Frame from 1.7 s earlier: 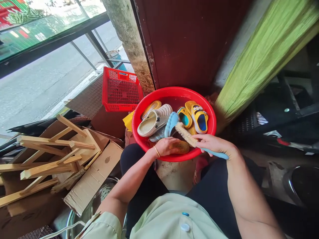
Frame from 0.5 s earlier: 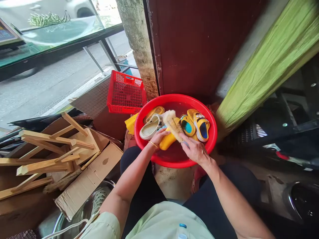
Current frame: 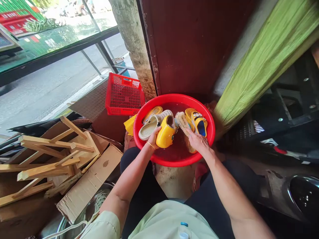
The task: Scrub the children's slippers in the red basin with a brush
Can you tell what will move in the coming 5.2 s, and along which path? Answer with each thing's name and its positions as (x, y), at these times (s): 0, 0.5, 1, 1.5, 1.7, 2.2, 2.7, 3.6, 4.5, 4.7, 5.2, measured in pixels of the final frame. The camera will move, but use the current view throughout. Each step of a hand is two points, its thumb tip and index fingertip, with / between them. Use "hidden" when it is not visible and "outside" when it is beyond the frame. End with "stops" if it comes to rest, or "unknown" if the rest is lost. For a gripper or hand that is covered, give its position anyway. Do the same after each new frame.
scrub brush with blue handle: (190, 134) (182, 134) (185, 133) (191, 126) (185, 128) (197, 126) (192, 126) (178, 137) (185, 134) (175, 140) (184, 136)
yellow slipper with green charm: (165, 133) (162, 127) (167, 132) (170, 132) (167, 132) (171, 131) (169, 131) (167, 131) (171, 126) (172, 127) (172, 136)
left hand: (162, 127)/(170, 129) (155, 124)/(167, 126) (161, 128)/(167, 130) stops
right hand: (190, 137)/(186, 129) (181, 139)/(178, 130) (185, 139)/(181, 131) (189, 134)/(187, 125) (186, 136)/(184, 127) (192, 130)/(192, 123) (189, 132)/(188, 123) (180, 145)/(177, 136) (184, 139)/(183, 130) (180, 145)/(175, 136) (184, 141)/(181, 133)

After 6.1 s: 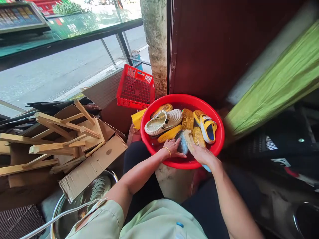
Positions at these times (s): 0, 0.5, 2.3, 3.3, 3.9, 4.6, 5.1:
scrub brush with blue handle: (195, 149) hidden (190, 138) (185, 140) (194, 136) (181, 137) (175, 144)
light blue slipper: (182, 143) (184, 137) (175, 134) (178, 136) (178, 135) (176, 132) (176, 131)
left hand: (185, 159)/(181, 140) (178, 141)/(179, 134) (162, 118)/(168, 119) (174, 126)/(177, 128) (171, 125)/(178, 128) unknown

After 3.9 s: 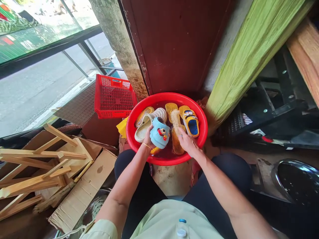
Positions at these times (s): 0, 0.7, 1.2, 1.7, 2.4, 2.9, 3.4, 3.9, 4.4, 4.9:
scrub brush with blue handle: (180, 130) (166, 134) (162, 142) (177, 141) (197, 139) (198, 130) (177, 136) (176, 137) (184, 134) (163, 140)
yellow slipper with navy insole: (191, 123) (191, 123) (191, 123) (191, 123) (184, 129) (181, 122) (160, 126) (156, 125) (159, 123) (165, 128)
right hand: (178, 137)/(178, 128) (172, 142)/(167, 133) (170, 147)/(161, 144) unknown

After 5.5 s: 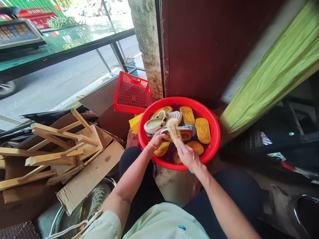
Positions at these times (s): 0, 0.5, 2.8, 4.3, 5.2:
scrub brush with blue handle: (178, 141) (193, 138) (176, 142) (198, 134) (185, 142)
light blue slipper: (187, 130) (187, 130) (187, 130) (187, 130) (161, 119)
yellow slipper with navy insole: (178, 135) (173, 127) (183, 133) stops
white clog: (161, 122) (161, 122) hidden (174, 135) (169, 126)
right hand: (181, 148)/(180, 137) (190, 145)/(189, 134) (179, 148)/(176, 138) (195, 138)/(197, 129) (184, 145)/(183, 135)

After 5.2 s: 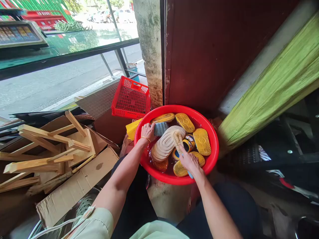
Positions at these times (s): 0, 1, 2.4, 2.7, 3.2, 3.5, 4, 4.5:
scrub brush with blue handle: (183, 153) (195, 147) (177, 163) (194, 152) (187, 153) (201, 151) (182, 148) (182, 167)
light blue slipper: (159, 129) (174, 129) (182, 146) (181, 147) (186, 147) (186, 145) (184, 138) (179, 138)
left hand: (155, 137)/(155, 125) (169, 142)/(164, 125) (172, 150)/(166, 135) (174, 153)/(167, 134) (175, 155)/(174, 138) (175, 149)/(175, 141) (167, 138)/(169, 135) (171, 144)/(169, 137)
right hand: (181, 157)/(180, 146) (192, 149)/(195, 141) (178, 167)/(174, 155) (196, 160)/(192, 149) (188, 160)/(186, 148) (197, 152)/(199, 144) (182, 157)/(182, 145) (177, 163)/(174, 158)

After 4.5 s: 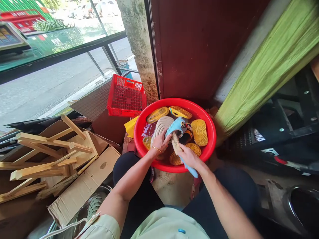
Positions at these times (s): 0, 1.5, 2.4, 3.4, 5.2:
scrub brush with blue handle: (182, 155) (198, 142) (188, 147) (182, 139) (193, 148)
yellow slipper with green charm: (147, 142) (147, 142) (145, 147) (156, 148) (172, 138)
left hand: (170, 135)/(168, 129) (173, 141)/(175, 138) (152, 139)/(148, 137) (156, 132)/(154, 131) (174, 131)/(171, 122)
right hand: (177, 153)/(174, 148) (194, 143)/(194, 140) (185, 145)/(181, 139) (181, 144)/(180, 136) (191, 152)/(188, 142)

